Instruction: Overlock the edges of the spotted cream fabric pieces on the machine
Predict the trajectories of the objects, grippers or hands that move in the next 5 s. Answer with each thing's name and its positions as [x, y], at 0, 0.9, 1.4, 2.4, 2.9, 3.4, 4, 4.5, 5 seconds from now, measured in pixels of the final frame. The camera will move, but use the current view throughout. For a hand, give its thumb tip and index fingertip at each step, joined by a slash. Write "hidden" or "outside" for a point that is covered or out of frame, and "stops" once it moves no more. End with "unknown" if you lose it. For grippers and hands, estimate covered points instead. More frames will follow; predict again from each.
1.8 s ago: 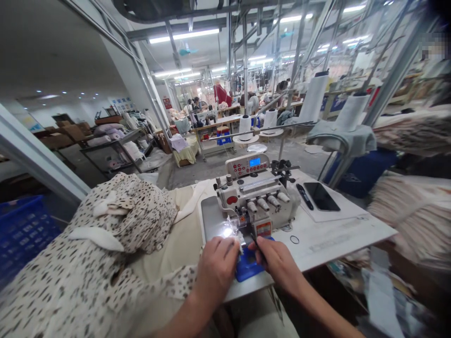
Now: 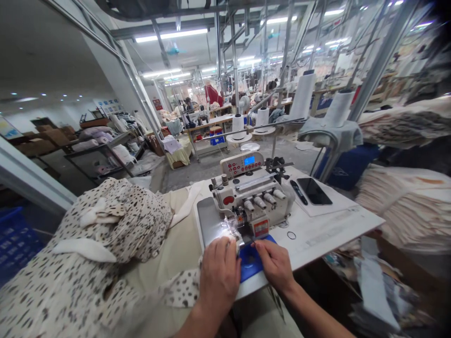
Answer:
black thread snips: hidden [251, 264] [270, 260] hidden hidden hidden [252, 242] [304, 215] [291, 234]
spotted cream fabric strip: [182, 287] [169, 295] [193, 310] [170, 310] [166, 310] [161, 310] [161, 310] [161, 310] [172, 307]
spotted cream fabric strip: hidden hidden hidden hidden outside outside [232, 287] [278, 251] [278, 249]
left hand: [236, 256]/[236, 240] [214, 250]/[217, 241] [253, 266]/[259, 255] outside [42, 299]/[24, 310] [67, 305]/[91, 287] [243, 326]/[234, 280] [260, 285]/[258, 278] [255, 292]/[258, 285]
right hand: [258, 243]/[252, 251] [242, 262]/[243, 269] [257, 262]/[255, 251] [220, 305]/[210, 302] unknown

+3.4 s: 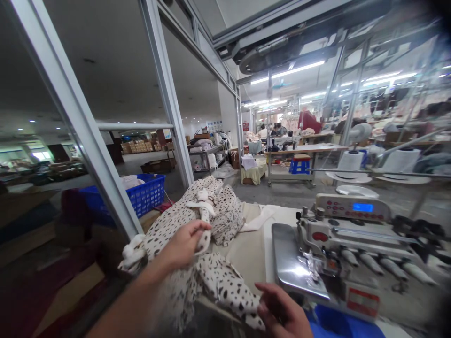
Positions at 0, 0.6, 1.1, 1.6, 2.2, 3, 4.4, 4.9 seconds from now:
black thread snips: hidden [347, 294] outside outside outside [290, 308] [316, 310] [327, 305]
spotted cream fabric strip: [229, 289] [229, 289] [229, 289] [240, 286] [230, 284] [220, 280] [228, 274] [249, 306]
spotted cream fabric strip: [197, 246] [319, 305] outside [396, 336] [401, 335] [364, 331] [368, 327] [378, 330]
left hand: [202, 232]/[209, 231] outside/[318, 307] outside outside outside [272, 290]/[267, 292] [297, 282]/[303, 290] [301, 289]/[302, 277]
right hand: [262, 304]/[256, 289] [326, 287]/[321, 287] outside outside [349, 336]/outside [275, 304]/[277, 314] [290, 296]/[299, 287] [306, 289]/[308, 291]

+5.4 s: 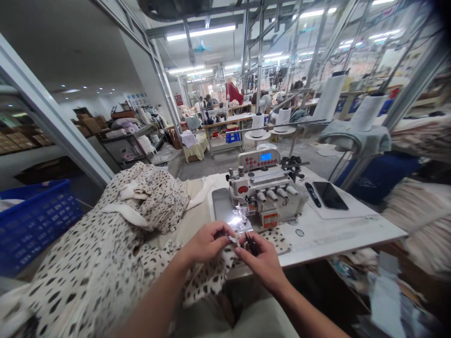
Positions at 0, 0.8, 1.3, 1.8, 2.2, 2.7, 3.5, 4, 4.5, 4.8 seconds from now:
black thread snips: [252, 246] [249, 244] [251, 242] [258, 236] [261, 228] hidden hidden hidden [268, 239] [258, 251]
spotted cream fabric strip: [201, 279] [203, 277] [206, 276] [179, 255] [184, 256] [184, 259] [205, 257] [206, 255] [183, 254] [210, 263]
spotted cream fabric strip: [276, 241] [275, 240] [276, 239] [277, 238] [257, 244] [254, 247] [255, 247] [257, 242] [253, 244] [259, 241]
left hand: [229, 239]/[234, 237] [234, 235]/[228, 237] [237, 236]/[231, 232] [242, 226]/[243, 230] [246, 236]/[249, 230] [245, 237]/[249, 231] [249, 241]/[250, 224] [249, 244]/[246, 224] [243, 224]/[234, 215] [216, 219]/[217, 212]
right hand: [236, 247]/[241, 245] [236, 240]/[240, 250] [238, 241]/[241, 251] [247, 229]/[247, 240] [262, 222]/[258, 236] [257, 224]/[263, 234] [255, 221]/[258, 230] [266, 232]/[267, 243] [269, 241]/[269, 247] [250, 244]/[255, 258]

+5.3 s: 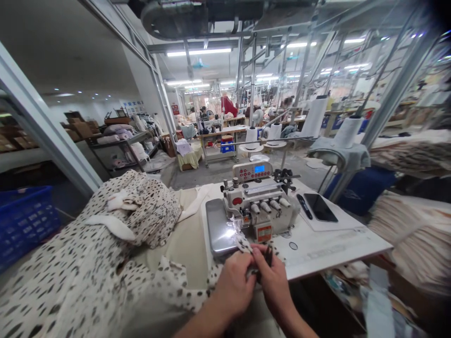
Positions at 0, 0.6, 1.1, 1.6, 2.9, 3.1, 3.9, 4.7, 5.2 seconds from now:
black thread snips: [268, 256] [279, 254] [302, 299] hidden [247, 262] [251, 257] [254, 254] stops
spotted cream fabric strip: [187, 296] [170, 280] [225, 314] [183, 291] [175, 277] [175, 276] [177, 277] [178, 276] [179, 274]
spotted cream fabric strip: [247, 249] [251, 260] [220, 250] [226, 266] [238, 263] [238, 263] [230, 233] [227, 226] [225, 221]
left hand: [250, 274]/[258, 268] [250, 275]/[244, 254] [203, 220]/[201, 212] [219, 220]/[218, 210] [232, 263]/[240, 251] [235, 259]/[243, 247] [241, 260]/[246, 248] [245, 262]/[249, 249] [245, 261]/[249, 249]
right hand: [254, 249]/[251, 248] [265, 248]/[265, 257] [286, 292]/[291, 309] unknown

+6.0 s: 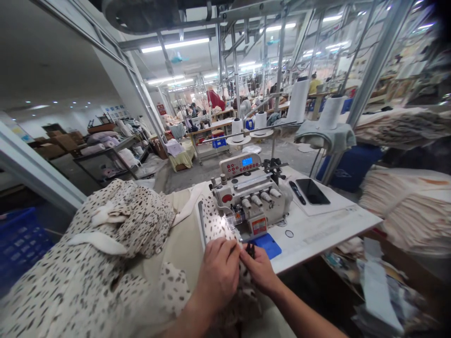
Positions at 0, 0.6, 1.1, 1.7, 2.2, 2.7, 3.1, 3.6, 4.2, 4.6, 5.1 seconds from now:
black thread snips: [251, 251] [250, 254] [249, 254] [250, 252] [250, 252] [250, 252] [249, 252] [246, 254] [252, 256] [249, 254] [246, 261]
spotted cream fabric strip: [173, 286] [171, 285] [171, 282] [195, 311] [205, 307] [216, 297] [221, 279] [179, 274] [217, 274] [237, 291] [234, 303]
spotted cream fabric strip: [213, 220] [210, 215] [209, 210] [207, 205] [208, 205] [207, 213] [206, 215] [204, 217] [211, 226] stops
left hand: [237, 260]/[243, 247] [232, 254]/[239, 246] [233, 252]/[239, 246] [229, 243]/[231, 229] [232, 251]/[238, 245] [231, 248]/[238, 242] [232, 247]/[238, 241] [231, 247]/[237, 242] [202, 268]/[203, 260] [229, 320]/[228, 315] [231, 276]/[238, 273]
right hand: [240, 250]/[233, 252] [236, 257]/[232, 254] [235, 257]/[233, 258] [236, 253]/[233, 253] [234, 252]/[234, 256] [236, 253]/[234, 255] [235, 252]/[234, 256] [231, 257]/[232, 259] [236, 260]/[237, 253] [237, 259]/[237, 256] [233, 264]/[236, 272]

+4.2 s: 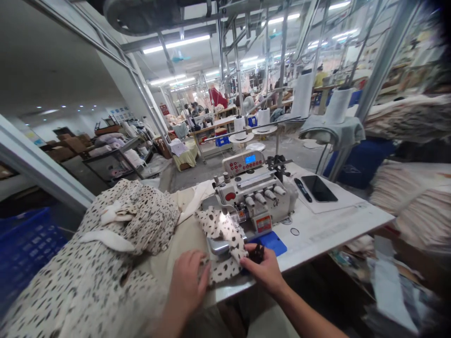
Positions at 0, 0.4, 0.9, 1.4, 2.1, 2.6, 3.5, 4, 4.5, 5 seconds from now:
spotted cream fabric strip: [222, 270] [242, 287] [239, 299] [234, 294] [245, 291] [242, 291] [247, 274] [249, 273] [234, 231] [224, 219]
spotted cream fabric strip: [215, 223] [216, 222] [217, 221] [210, 216] [206, 216] [206, 214] [206, 209] [204, 207] stops
left hand: [207, 264]/[208, 256] [234, 315]/[233, 310] [236, 272]/[243, 269] [234, 242]/[237, 241] [243, 251]/[247, 244] [244, 253]/[248, 246] [244, 254]/[249, 247] [244, 252]/[249, 246] [243, 252]/[248, 244] [235, 242]/[237, 233]
right hand: [240, 257]/[242, 250] [241, 256]/[242, 253] [238, 260]/[241, 268] [240, 253]/[237, 254] [245, 246]/[241, 249] [245, 246]/[239, 249] stops

